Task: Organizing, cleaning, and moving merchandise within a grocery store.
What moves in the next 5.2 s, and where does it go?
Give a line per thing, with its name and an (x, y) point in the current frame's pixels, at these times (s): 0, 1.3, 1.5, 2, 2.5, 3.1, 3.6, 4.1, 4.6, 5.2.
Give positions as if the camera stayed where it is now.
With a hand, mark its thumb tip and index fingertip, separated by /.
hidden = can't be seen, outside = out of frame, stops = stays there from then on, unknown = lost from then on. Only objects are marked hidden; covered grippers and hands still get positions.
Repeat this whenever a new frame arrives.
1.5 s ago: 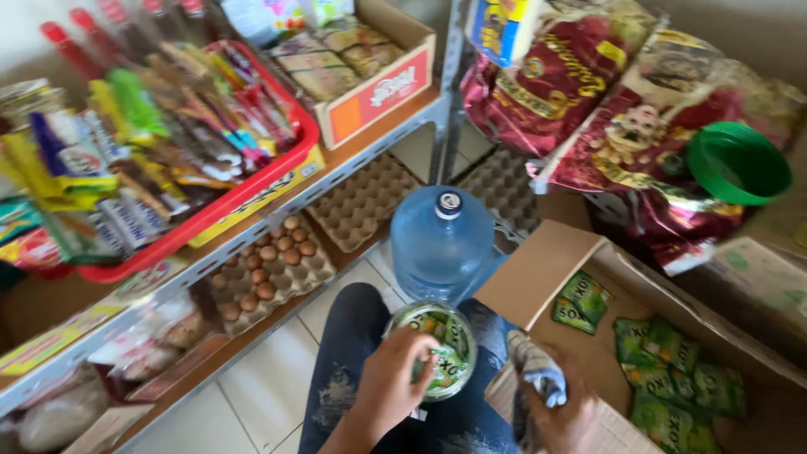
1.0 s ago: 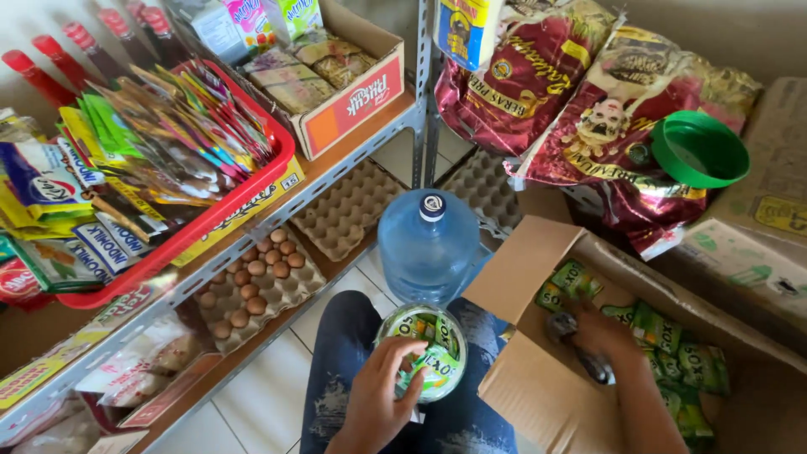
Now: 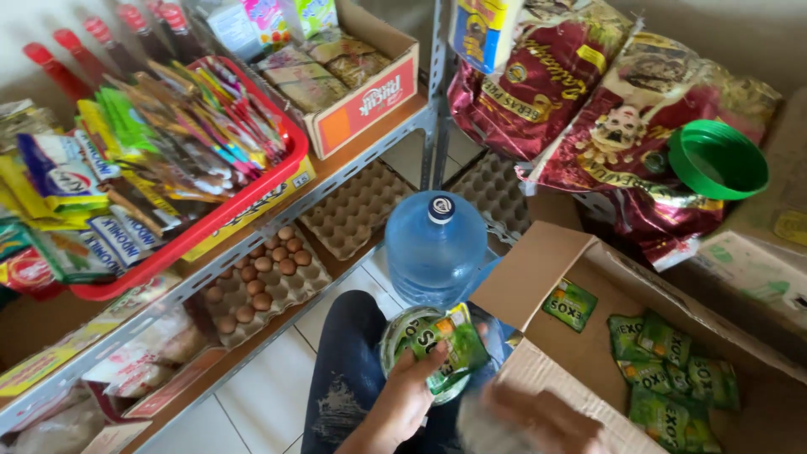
clear plastic candy jar: (416, 351) (416, 351) (416, 351) (416, 351) (416, 351) (416, 351) (416, 351) (416, 351) (432, 351) (454, 338)
checkered cleaning cloth: hidden (481, 389) (442, 404) (462, 382) (491, 389) (442, 362) (519, 375) (523, 397) (422, 412) (476, 399)
green Hexos candy sachet: (448, 347) (438, 370) (428, 343) (449, 334) (437, 360) (433, 333) (439, 349) (440, 340) (434, 363) hidden
left hand: (440, 342)/(465, 329) (402, 335)/(423, 330) (414, 335)/(433, 325) (419, 348)/(442, 348) (412, 348)/(441, 317) (409, 331)/(414, 309) (448, 380)/(463, 357) (448, 361)/(461, 348) (376, 322)/(376, 300) (375, 318)/(394, 305)

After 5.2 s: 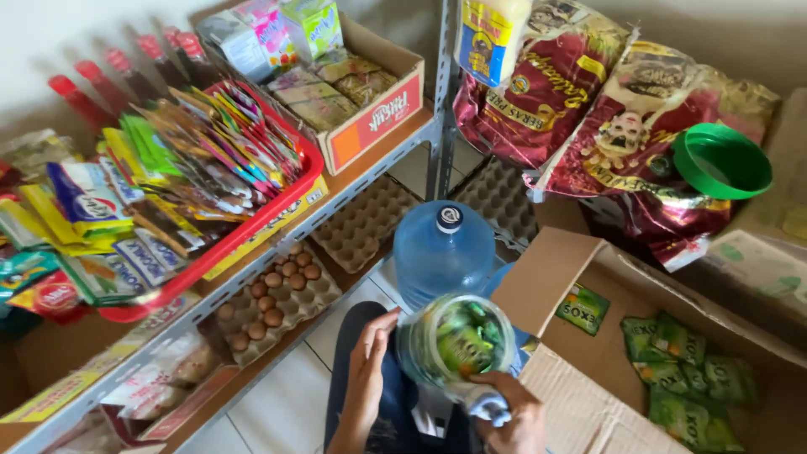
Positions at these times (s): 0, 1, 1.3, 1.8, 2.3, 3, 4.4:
clear plastic candy jar: (456, 343) (450, 349) (440, 346) (454, 338) stops
checkered cleaning cloth: (483, 404) (458, 409) (497, 410) (576, 336) (637, 354) (466, 380) (495, 393)
green Hexos candy sachet: (583, 308) (583, 308) (583, 308) (575, 297) (621, 324) (456, 351) (454, 347)
left hand: (379, 328)/(397, 314) (436, 348)/(413, 307) (411, 337)/(399, 309) (429, 352)/(409, 307) (445, 350)/(426, 304) (415, 362)/(441, 321) (434, 350)/(421, 315)
right hand: (481, 417)/(473, 381) (480, 428)/(463, 381) (503, 418)/(495, 370) (565, 334)/(577, 281) (628, 362)/(642, 323) (465, 382)/(466, 363) (473, 395)/(484, 378)

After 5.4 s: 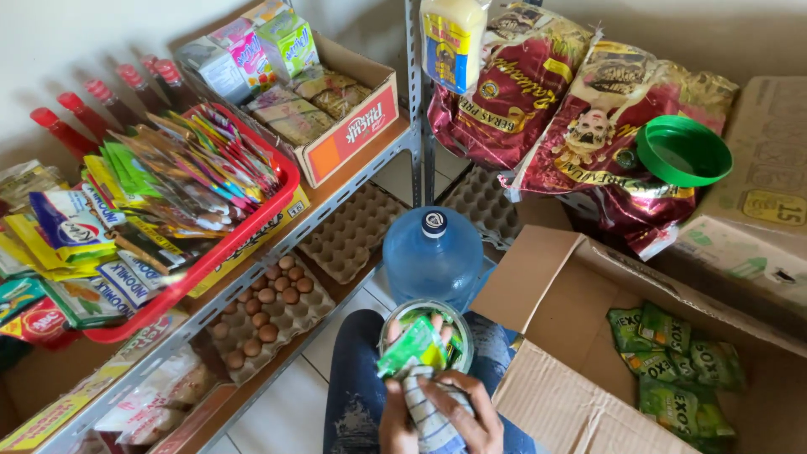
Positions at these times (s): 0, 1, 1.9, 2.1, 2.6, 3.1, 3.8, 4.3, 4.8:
clear plastic candy jar: (426, 340) (426, 340) (426, 340) (426, 340) (426, 340) (423, 358) (425, 341) (429, 325) (428, 339)
checkered cleaning cloth: (436, 411) (424, 420) (549, 413) (544, 411) (485, 425) (473, 402) (483, 372) (588, 329) hidden
green Hexos candy sachet: (412, 349) (377, 393) (438, 372) (445, 370) hidden hidden hidden hidden hidden
left hand: (385, 444)/(409, 394) (367, 395)/(382, 357) (435, 377)/(443, 370) (436, 379)/(446, 374) (435, 379)/(441, 370) (397, 333)/(404, 315) (412, 300)/(421, 290) (416, 274)/(418, 263) (431, 334)/(416, 310)
right hand: (429, 413)/(430, 383) (421, 438)/(423, 390) (527, 412)/(545, 379) (525, 409)/(544, 377) (461, 428)/(494, 368) (475, 419)/(453, 344) (467, 390)/(447, 374) (564, 326)/(568, 293) (523, 365)/(538, 327)

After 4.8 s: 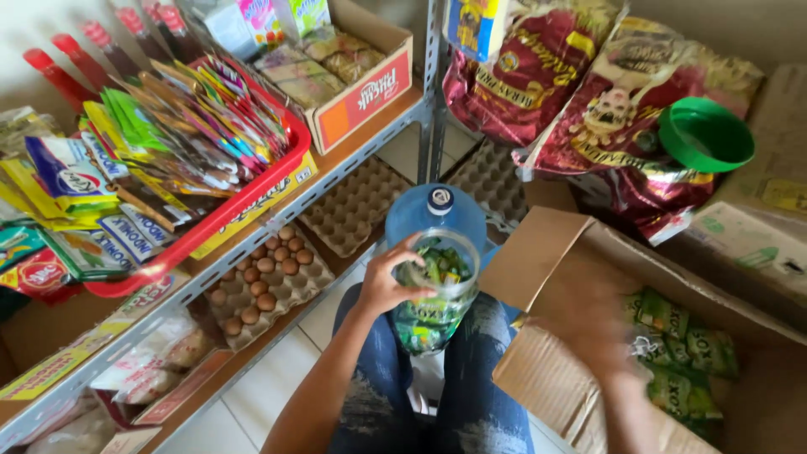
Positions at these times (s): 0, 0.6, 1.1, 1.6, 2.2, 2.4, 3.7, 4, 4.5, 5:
clear plastic candy jar: (434, 293) (490, 284) (477, 236) (417, 320) (432, 318) (427, 319) (414, 321) (411, 329) (429, 340) (440, 339)
left hand: (433, 289)/(420, 264) (355, 209)/(388, 171) (383, 284)/(388, 246) (390, 324)/(387, 249) (427, 298)/(449, 238) (420, 300)/(442, 238) (401, 316)/(427, 243) (391, 351)/(408, 259) (396, 381)/(399, 285) (401, 383)/(401, 287)
right hand: (525, 323)/(542, 288) (610, 226)/(609, 223) (565, 217)/(567, 213) (456, 291)/(463, 284) (480, 334)/(454, 300) (471, 337)/(443, 300) (469, 351)/(434, 352) (464, 362)/(440, 333) (480, 370)/(443, 370) (470, 353)/(426, 326)

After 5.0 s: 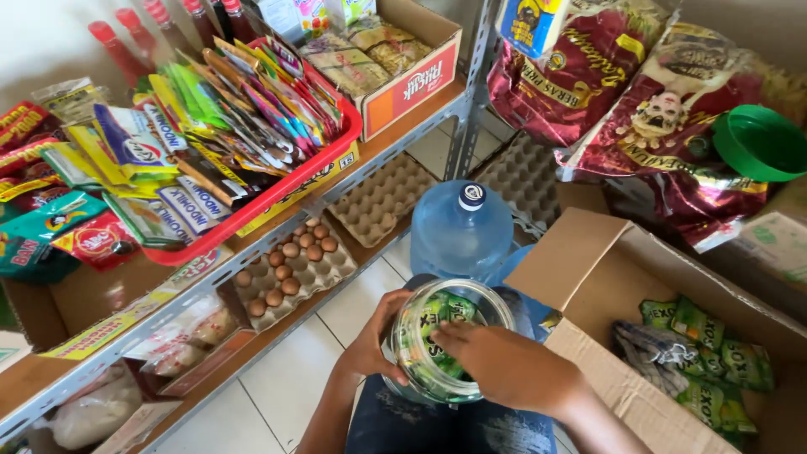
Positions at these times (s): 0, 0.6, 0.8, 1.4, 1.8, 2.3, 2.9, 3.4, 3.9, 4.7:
clear plastic candy jar: (451, 342) (440, 336) (440, 329) (445, 334) (459, 311) (449, 304) (438, 319) stops
checkered cleaning cloth: (653, 354) (653, 354) (653, 354) (653, 354) (653, 354) (653, 354) (614, 339) (645, 382) (688, 361) (481, 272)
green Hexos candy sachet: hidden hidden hidden hidden hidden hidden hidden (633, 409) (601, 344) (443, 300)
left hand: (407, 386)/(410, 292) (400, 379)/(400, 288) (403, 369)/(403, 281) (403, 370)/(409, 280) (430, 362)/(410, 279) (428, 356)/(409, 276) (410, 335)/(385, 256) (396, 328)/(377, 268) (409, 303)/(402, 265) (431, 300)/(446, 261)
right hand: (478, 359)/(436, 330) (447, 367)/(402, 341) (448, 365)/(398, 336) (484, 348)/(461, 352) (507, 305)/(505, 282) (488, 297)/(493, 271) (611, 341)/(618, 310) (647, 391)/(669, 383) (627, 412)/(653, 366) (479, 317)/(483, 265)

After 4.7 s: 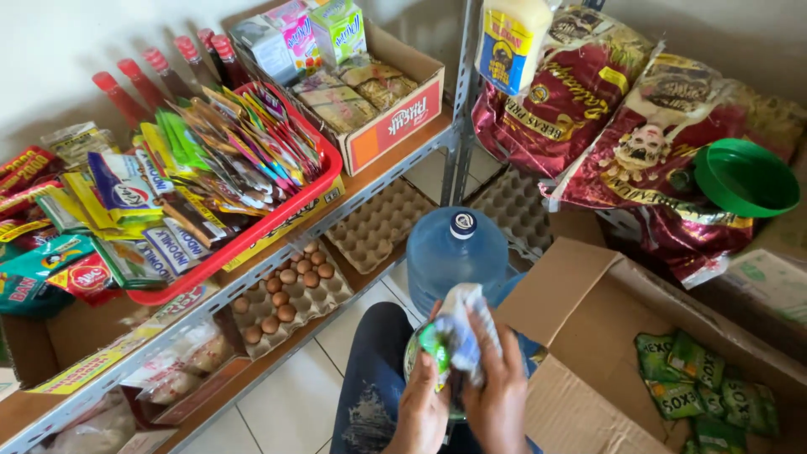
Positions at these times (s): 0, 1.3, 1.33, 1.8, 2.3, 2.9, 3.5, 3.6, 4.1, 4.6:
checkered cleaning cloth: (465, 330) (462, 367) (456, 373) (471, 375) (447, 376) (458, 405) (639, 426) (633, 424) (674, 450) (662, 447)
green Hexos candy sachet: (434, 349) (427, 360) (420, 352) (431, 356) (412, 347) (440, 371) (463, 364) (459, 361) (463, 360) (464, 351)
left hand: (421, 351)/(439, 308) (428, 396)/(438, 331) (421, 388)/(435, 330) (409, 378)/(437, 319) (396, 376)/(418, 333) (428, 372)/(416, 338) (456, 380)/(473, 373) (457, 376)/(474, 367) (439, 387)/(465, 370) (445, 393)/(462, 378)
right hand: (472, 366)/(474, 314) (459, 388)/(469, 343) (454, 396)/(463, 349) (468, 393)/(473, 348) (462, 399)/(454, 355) (467, 418)/(474, 386) (621, 425)/(627, 406) (625, 430)/(631, 409) (678, 453)/(701, 433) (674, 433)/(656, 390)

